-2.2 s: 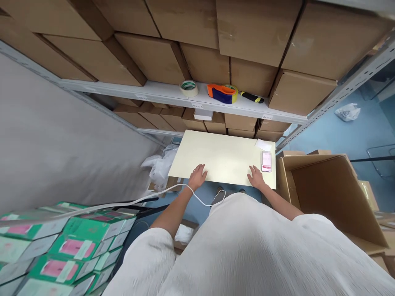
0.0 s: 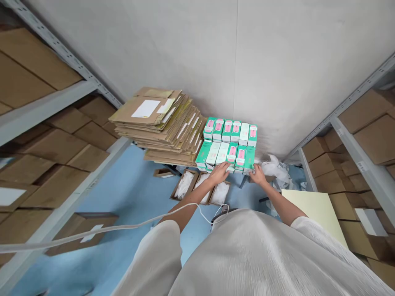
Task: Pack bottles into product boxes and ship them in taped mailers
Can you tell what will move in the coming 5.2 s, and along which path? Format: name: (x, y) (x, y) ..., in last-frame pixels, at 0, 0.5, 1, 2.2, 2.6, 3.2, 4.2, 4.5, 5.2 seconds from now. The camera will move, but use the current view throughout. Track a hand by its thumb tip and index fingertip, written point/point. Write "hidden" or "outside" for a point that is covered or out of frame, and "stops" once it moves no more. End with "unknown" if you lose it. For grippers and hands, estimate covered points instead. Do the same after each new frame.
green and white product box: (249, 158) (249, 157) (249, 158) (272, 166) (300, 196) (329, 239) (329, 239) (328, 237) (333, 237)
left hand: (228, 171)/(232, 164) (232, 166)/(238, 160) (235, 167)/(240, 161) (261, 176)/(270, 168) (284, 204)/(296, 200) (306, 240)/(320, 241) (309, 234)/(320, 242) (308, 230)/(318, 238) (320, 236)/(334, 237)
right hand: (250, 171)/(252, 164) (244, 169)/(249, 162) (245, 170)/(250, 162) (266, 180)/(274, 173) (291, 211)/(301, 205) (312, 249)/(325, 248) (308, 240)/(319, 245) (306, 236)/(318, 244) (328, 233)/(340, 241)

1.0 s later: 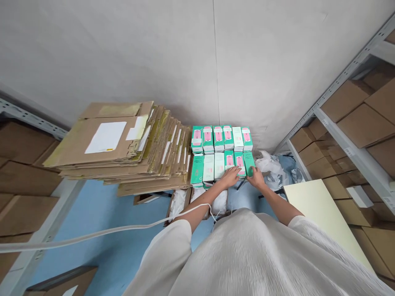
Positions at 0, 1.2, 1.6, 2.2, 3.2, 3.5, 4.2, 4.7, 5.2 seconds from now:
green and white product box: (249, 164) (276, 168) (307, 192) (336, 223) (334, 221) (332, 219) (339, 219) stops
left hand: (238, 176)/(241, 169) (266, 181)/(274, 170) (294, 202)/(303, 196) (318, 230)/(329, 226) (317, 221)/(327, 226) (316, 218)/(324, 222) (328, 222)/(338, 219) (327, 219)/(337, 216) (330, 219)/(340, 214)
right hand: (248, 177)/(251, 167) (273, 183)/(278, 174) (301, 207)/(308, 200) (324, 235)/(334, 231) (317, 226)/(326, 228) (314, 224)/(325, 227) (333, 217)/(343, 221) (329, 219)/(341, 218) (333, 223)/(341, 214)

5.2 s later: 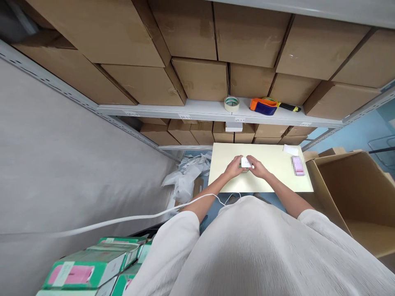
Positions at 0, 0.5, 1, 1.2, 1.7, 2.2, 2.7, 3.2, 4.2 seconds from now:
right hand: (249, 168)/(245, 157) (247, 168)/(243, 156) (246, 160)/(244, 157) (249, 152)/(248, 153) (246, 157)/(246, 155) (248, 160)/(246, 153) (251, 159)/(248, 155) (251, 160)/(247, 159) (242, 166)/(245, 159)

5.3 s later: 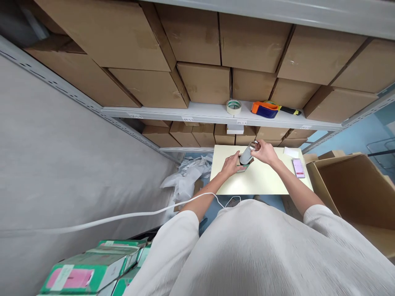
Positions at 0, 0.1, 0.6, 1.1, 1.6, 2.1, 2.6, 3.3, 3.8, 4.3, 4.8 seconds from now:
pale blue bottle with metal lid: (248, 154) (248, 152) (249, 148) (252, 149) (253, 151) (253, 153) (254, 152) (255, 151) (255, 150) (255, 152) (254, 154)
left hand: (243, 167)/(240, 151) (243, 168)/(240, 152) (251, 157)/(248, 147) (251, 150)/(253, 151) (256, 157)/(252, 150) (255, 157)/(255, 153) (255, 155)/(254, 149) (253, 153)/(255, 152) (258, 156)/(254, 151) unknown
right hand: (253, 151)/(254, 147) (253, 148)/(256, 144) (254, 140)/(253, 134) (257, 137)/(252, 131) (255, 140)/(258, 132) (258, 143)/(253, 138) (259, 142)/(253, 142) (262, 138)/(254, 138) (259, 140)/(261, 134) (259, 138)/(258, 137) (259, 140)/(258, 143)

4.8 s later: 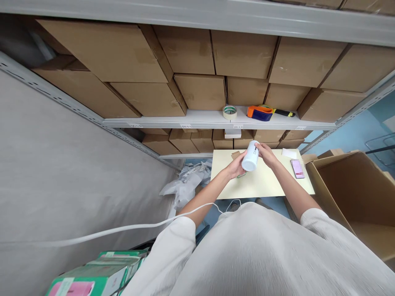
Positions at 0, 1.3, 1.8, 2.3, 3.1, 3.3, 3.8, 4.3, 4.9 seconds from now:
pale blue bottle with metal lid: (251, 156) (245, 155) (248, 151) (246, 153) (242, 161) (243, 162) (242, 164) stops
left hand: (247, 150)/(255, 157) (251, 160)/(248, 147) (246, 160)/(242, 148) (239, 165)/(237, 159) (233, 168)/(235, 161) stops
right hand: (255, 143)/(255, 146) (242, 160)/(244, 142) (249, 151)/(252, 136) (248, 152)/(252, 140) (242, 162)/(243, 149) (242, 162)/(242, 150) (242, 167)/(242, 156) (241, 169)/(242, 160) (251, 159)/(250, 157)

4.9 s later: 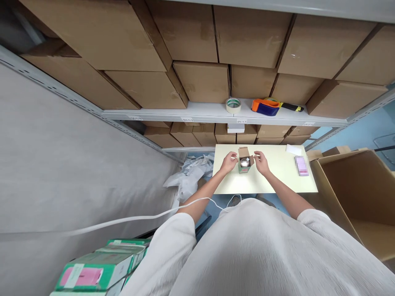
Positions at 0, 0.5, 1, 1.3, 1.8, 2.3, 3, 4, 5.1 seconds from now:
green and white product box: (244, 165) (245, 166) (244, 166) (244, 166) (245, 166) (244, 166) (243, 165) (224, 151) (219, 144)
left hand: (236, 161)/(237, 155) (241, 163)/(238, 155) (238, 162)/(240, 157) (240, 160)/(241, 159) (244, 167)/(243, 159) (243, 166)/(243, 160) (242, 167)/(243, 160) (224, 155)/(225, 147) (219, 150)/(220, 142)
right hand: (254, 156)/(253, 153) (249, 159)/(249, 155) (250, 159)/(249, 156) (252, 158)/(250, 158) (249, 166)/(248, 160) (249, 166)/(248, 160) (248, 168)/(247, 161) (230, 156)/(227, 149) (227, 152)/(223, 143)

